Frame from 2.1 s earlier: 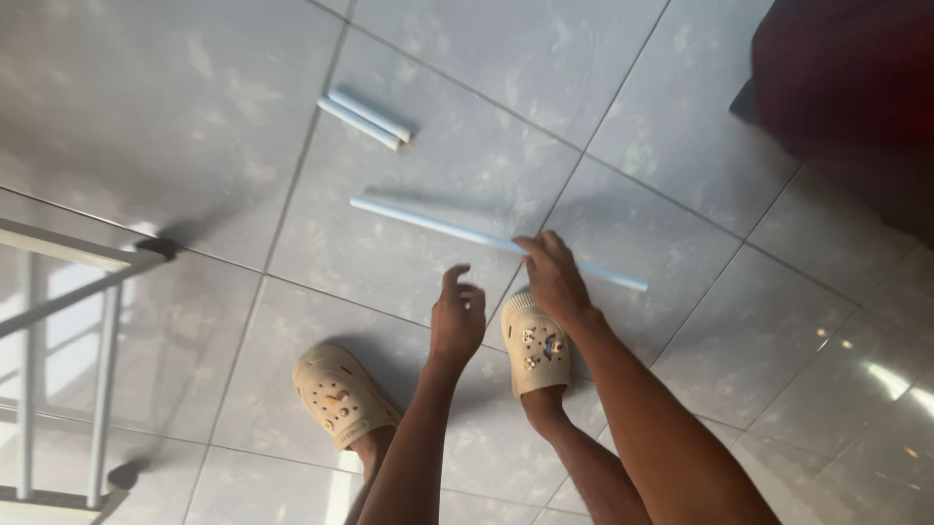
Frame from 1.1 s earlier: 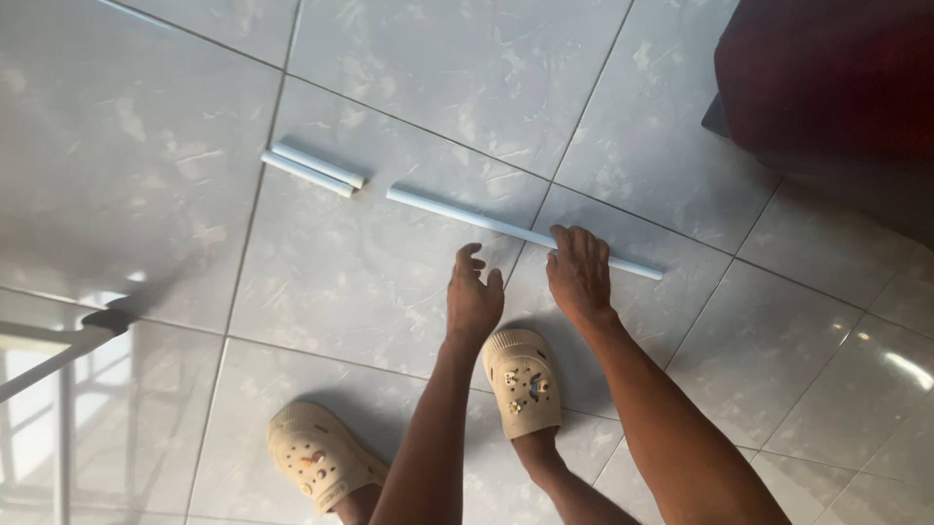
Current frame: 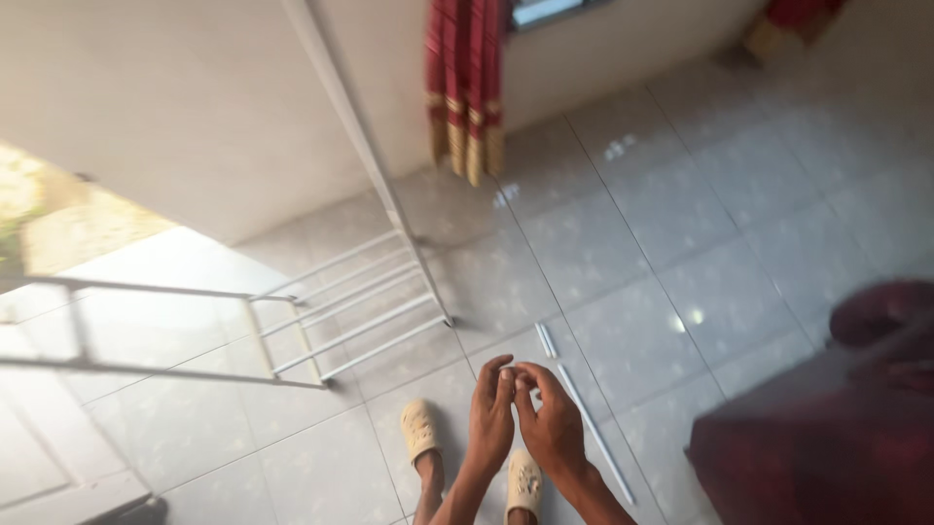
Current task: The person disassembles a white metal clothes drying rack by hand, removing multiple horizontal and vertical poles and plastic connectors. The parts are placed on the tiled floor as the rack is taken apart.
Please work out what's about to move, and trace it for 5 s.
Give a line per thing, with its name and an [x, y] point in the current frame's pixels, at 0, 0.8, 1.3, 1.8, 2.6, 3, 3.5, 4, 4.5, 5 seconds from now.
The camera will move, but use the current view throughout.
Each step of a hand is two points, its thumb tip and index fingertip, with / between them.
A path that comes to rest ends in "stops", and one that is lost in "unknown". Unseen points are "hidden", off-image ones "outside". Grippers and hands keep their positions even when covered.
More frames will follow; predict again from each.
left hand: [505, 372]/[511, 360] [255, 268]/[215, 204] [304, 23]/outside [350, 4]/outside [293, 32]/outside [352, 79]/[340, 57] [348, 70]/[377, 72] [334, 59]/[383, 74] [346, 60]/[341, 46] [352, 74]/[338, 52]
right hand: [517, 383]/[518, 367] [398, 270]/[399, 234] outside outside outside outside/[264, 1] outside outside outside outside

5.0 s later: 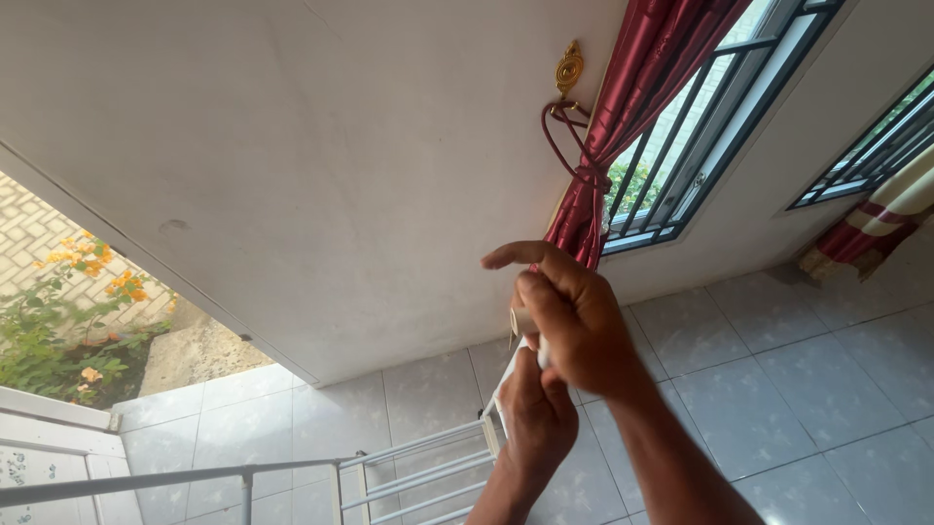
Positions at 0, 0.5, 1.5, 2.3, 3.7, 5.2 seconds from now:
white plastic T-connector: [527, 322] [522, 321] [535, 307] [540, 334] [556, 333] hidden
left hand: [557, 360]/[539, 330] [566, 357]/[551, 352] [569, 359]/[562, 329] [564, 363]/[549, 339] [533, 345]/[555, 339] [137, 507]/[72, 519]
right hand: [528, 281]/[490, 271] [536, 266]/[506, 242] [502, 305]/[514, 309] [528, 314]/[547, 334] [507, 338]/[530, 358] [123, 484]/[148, 442]

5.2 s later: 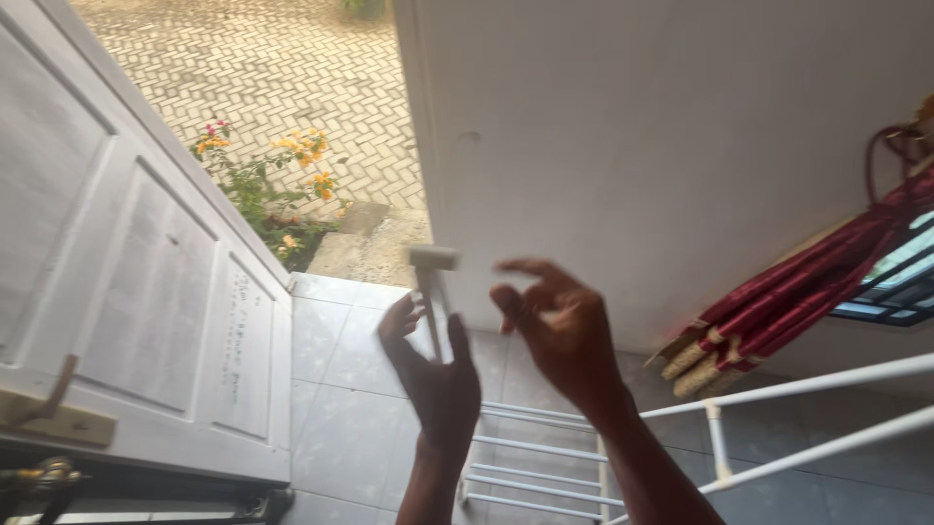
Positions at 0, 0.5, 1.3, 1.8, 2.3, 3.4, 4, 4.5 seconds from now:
white plastic T-connector: [432, 261] [424, 271] [424, 270] [427, 260] [421, 254] [402, 240] [394, 237] [410, 257]
left hand: [451, 321]/[408, 303] [419, 307]/[430, 310] [429, 304]/[435, 303] [439, 305]/[451, 308] [434, 302]/[447, 307] [440, 300]/[448, 307] [444, 297]/[450, 303] [415, 290]/[384, 261]
right hand: [495, 297]/[494, 276] [407, 282]/[408, 258] [400, 280]/[408, 265] [411, 277]/[405, 266] [408, 272]/[406, 260] [409, 261]/[406, 250] [419, 262]/[413, 251] [432, 286]/[415, 284]

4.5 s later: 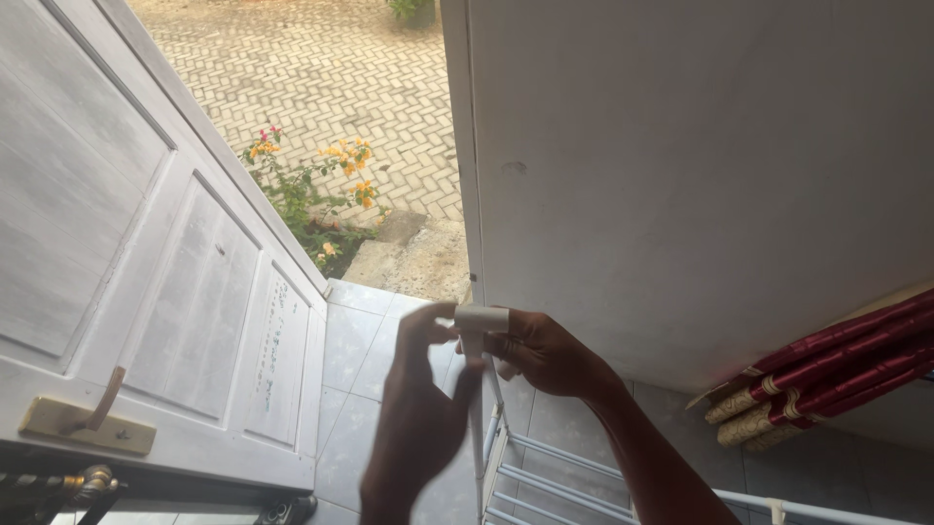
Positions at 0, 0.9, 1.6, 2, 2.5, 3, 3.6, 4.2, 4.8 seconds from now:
white plastic T-connector: hidden [572, 339] [441, 397] [436, 425] [435, 370] hidden hidden hidden hidden
white plastic T-connector: [480, 321] [498, 320] [498, 320] [466, 341] [485, 316] [498, 323] [479, 329] [472, 342] [497, 332]
left hand: [479, 353]/[447, 314] [461, 330]/[452, 300] [417, 396]/[451, 383] [441, 394]/[472, 395] [455, 382]/[455, 370] [512, 348]/[521, 335] [510, 363]/[507, 352] [521, 400]/[512, 382] [525, 381]/[521, 377]
right hand: [489, 337]/[468, 329] [552, 316]/[541, 306] [499, 411]/[568, 370] [479, 350]/[526, 319] [489, 330]/[532, 299] [496, 290]/[535, 310] [488, 302]/[514, 323] [510, 303]/[506, 332] [549, 270]/[525, 313]

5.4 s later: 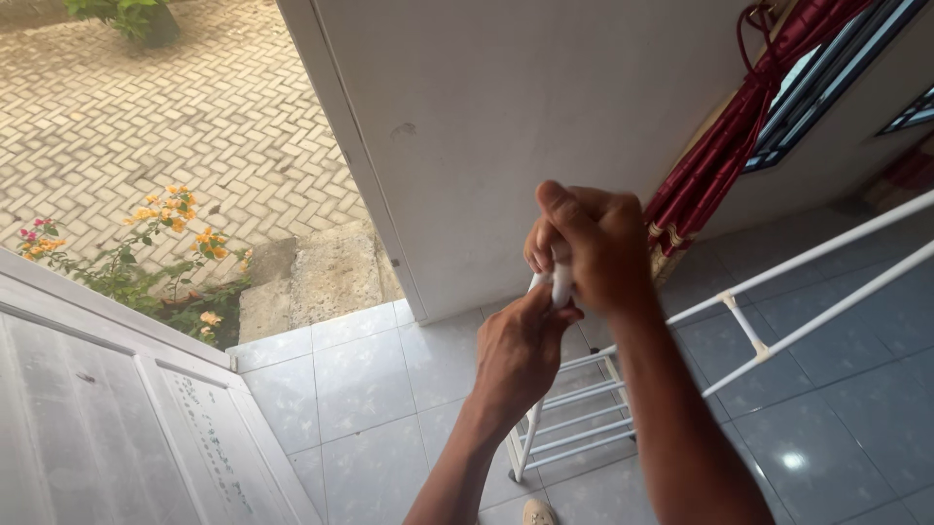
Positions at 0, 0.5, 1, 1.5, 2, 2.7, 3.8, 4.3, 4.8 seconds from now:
white plastic T-connector: [560, 258] [559, 256] [563, 259] [554, 263] [571, 249] [574, 255] [587, 259] [599, 248] [601, 228]
left hand: [574, 309]/[564, 309] [574, 309]/[565, 310] [580, 316]/[565, 319] [579, 321]/[563, 322] [577, 326]/[560, 303] [560, 292]/[555, 282] [510, 302]/[513, 278] [569, 296]/[561, 281] [577, 272]/[568, 267]
right hand: [549, 182]/[549, 245] [541, 181]/[549, 243] [547, 193]/[553, 248] [531, 193]/[544, 241] [552, 201]/[537, 223] [543, 262]/[574, 260] [570, 275]/[575, 215] [565, 241]/[606, 280] [581, 224]/[605, 257]

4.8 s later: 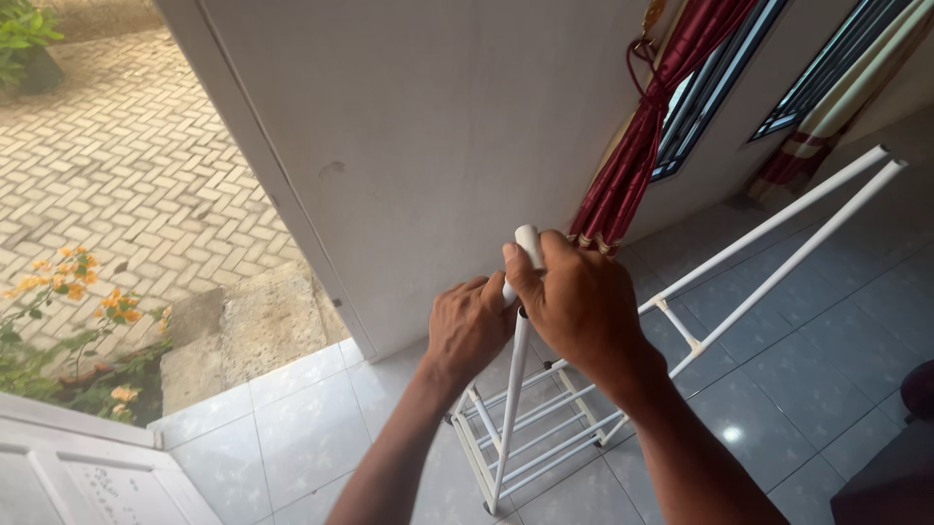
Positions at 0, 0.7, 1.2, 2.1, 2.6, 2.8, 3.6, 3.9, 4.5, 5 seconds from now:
white plastic T-connector: [527, 249] [502, 263] [492, 260] [484, 269] [493, 276] [510, 287] [509, 279] [508, 263] [508, 256] [500, 256]
left hand: [514, 293]/[504, 290] [518, 307]/[504, 312] [514, 296]/[503, 301] [513, 302]/[508, 300] [515, 310]/[507, 298] [512, 310]/[507, 305] [513, 298]/[505, 302] [510, 293]/[503, 288] [510, 290]/[500, 295] [510, 288]/[501, 297]
right hand: [506, 249]/[535, 276] [491, 275]/[477, 257] [475, 265]/[490, 258] [462, 294]/[485, 242] [471, 298]/[496, 266] [516, 316]/[473, 267] [521, 278]/[486, 268] [514, 284]/[519, 230] [483, 281]/[488, 256] [480, 284]/[485, 259]

